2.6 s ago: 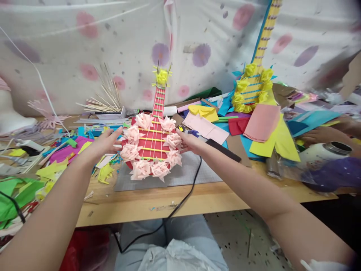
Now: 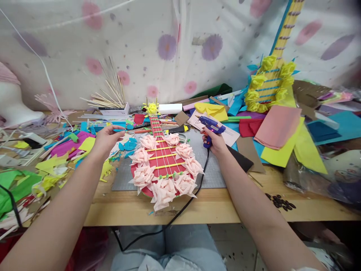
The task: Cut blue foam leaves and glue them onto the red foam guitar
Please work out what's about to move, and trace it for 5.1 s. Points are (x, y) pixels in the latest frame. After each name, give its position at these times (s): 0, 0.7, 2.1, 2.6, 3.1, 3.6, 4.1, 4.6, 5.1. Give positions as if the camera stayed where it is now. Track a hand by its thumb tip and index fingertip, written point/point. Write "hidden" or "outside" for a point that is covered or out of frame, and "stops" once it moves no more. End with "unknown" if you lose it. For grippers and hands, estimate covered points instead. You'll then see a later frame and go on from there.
blue hot glue gun: (210, 126) (199, 132) (192, 137) (193, 136) (197, 134) (194, 137) (195, 135) (206, 133) (202, 136)
blue foam leaf sprig: (120, 131) (153, 144) (159, 143) (158, 142) (160, 143) (162, 143) (161, 144) (139, 132) (130, 139)
left hand: (127, 132)/(124, 129) (158, 138)/(152, 133) (161, 136)/(157, 131) (159, 135)/(155, 130) (162, 137)/(158, 132) (164, 138)/(160, 132) (164, 137)/(160, 132) (136, 128)/(132, 123) (127, 135)/(125, 131)
right hand: (204, 127)/(204, 130) (190, 136)/(193, 141) (183, 143)/(182, 139) (184, 142)/(184, 137) (186, 139)/(186, 136) (185, 143)/(184, 137) (186, 141)/(186, 138) (199, 136)/(201, 140) (209, 127)/(224, 116)

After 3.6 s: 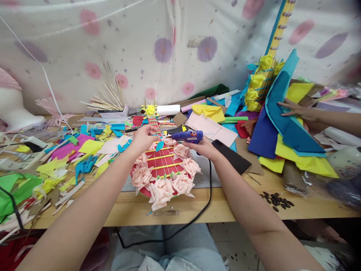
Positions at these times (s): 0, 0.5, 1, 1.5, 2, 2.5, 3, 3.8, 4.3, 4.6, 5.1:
red foam guitar with pink roses: (160, 157) (160, 157) (160, 157) (160, 157) (160, 155) (157, 156) (153, 155) (161, 106) stops
blue hot glue gun: (190, 137) (191, 136) (203, 133) (201, 136) stops
blue foam leaf sprig: (160, 145) (159, 145) (137, 134) (128, 140) (132, 144) (133, 145) (114, 134) (122, 115) (132, 147) stops
left hand: (161, 139)/(157, 133) (162, 138)/(158, 133) (134, 129)/(130, 125) (125, 136)/(124, 133) (132, 139)/(129, 135) (132, 140)/(129, 136) (110, 129)/(110, 123) (118, 112)/(113, 109) (131, 144)/(125, 142) stops
right hand: (182, 143)/(182, 138) (183, 142)/(183, 138) (197, 136)/(199, 140) (206, 127)/(221, 116) (178, 142)/(178, 145) (176, 147)/(175, 146) (177, 145)/(175, 142) (179, 106)/(178, 103) (178, 107)/(177, 105) (178, 107)/(177, 106) (183, 127)/(185, 122)

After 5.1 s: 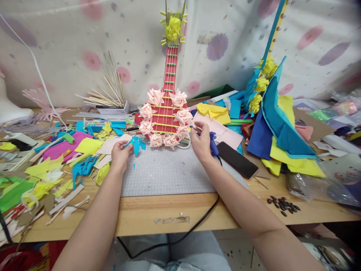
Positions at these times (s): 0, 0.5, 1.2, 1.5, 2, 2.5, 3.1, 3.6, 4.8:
blue foam leaf sprig: (135, 147) (149, 144) (168, 146) (175, 143) (223, 117) (212, 120) (202, 122) (200, 123) hidden
left hand: (133, 144)/(128, 142) (144, 146)/(139, 143) (163, 149)/(159, 145) (167, 149)/(162, 145) (190, 128)/(191, 127) (190, 123)/(192, 124) (187, 127)/(187, 129) stops
right hand: (192, 128)/(194, 123) (175, 144)/(177, 145) (165, 146)/(167, 146) (174, 139)/(175, 141) (216, 121)/(216, 121) (210, 124)/(208, 123) (202, 128)/(200, 126) (198, 127)/(196, 124) unknown

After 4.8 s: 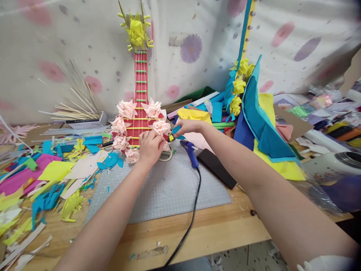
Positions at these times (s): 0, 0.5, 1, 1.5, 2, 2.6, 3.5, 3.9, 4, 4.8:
blue foam leaf sprig: hidden (175, 131) (174, 131) (173, 131) (172, 131) (167, 134) stops
left hand: (163, 141)/(163, 142) (163, 141)/(163, 142) (163, 141)/(164, 142) (162, 140)/(163, 137) (160, 140)/(161, 135) (154, 146)/(154, 135) (119, 138)/(114, 130) (110, 134)/(114, 134) stops

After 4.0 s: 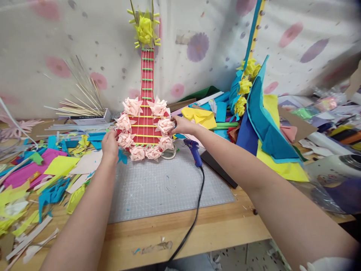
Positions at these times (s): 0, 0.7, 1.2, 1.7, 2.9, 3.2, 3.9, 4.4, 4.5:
blue hot glue gun: (193, 149) (193, 149) (193, 149) (193, 149) (212, 130) (190, 138) stops
left hand: (115, 132)/(118, 130) (114, 132)/(117, 128) (116, 131)/(117, 129) (112, 133)/(110, 130) (118, 154)/(112, 145) stops
right hand: (171, 135)/(169, 123) (170, 135)/(170, 122) (170, 135)/(169, 122) (176, 132)/(172, 121) (202, 136)/(200, 135) (183, 143)/(185, 143) stops

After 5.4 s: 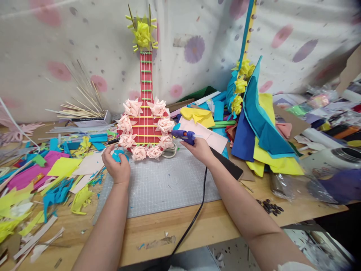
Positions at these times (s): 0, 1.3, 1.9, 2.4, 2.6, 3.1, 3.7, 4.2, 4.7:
blue hot glue gun: (186, 137) (204, 133) (191, 139) (190, 142) (190, 142) (190, 145) stops
left hand: (120, 154)/(114, 146) (122, 155)/(114, 146) (122, 156)/(113, 146) (118, 157)/(109, 147) (119, 155)/(110, 144) (97, 154)/(89, 147) (120, 162)/(115, 156) (122, 161)/(117, 160) (114, 158)/(111, 159)
right hand: (180, 141)/(184, 144) (196, 135)/(196, 141) (187, 144)/(190, 143) (187, 148)/(193, 141) (187, 149)/(195, 140) (208, 141)/(207, 142) (211, 140)/(208, 144) (207, 140)/(206, 143) (206, 140)/(203, 140)

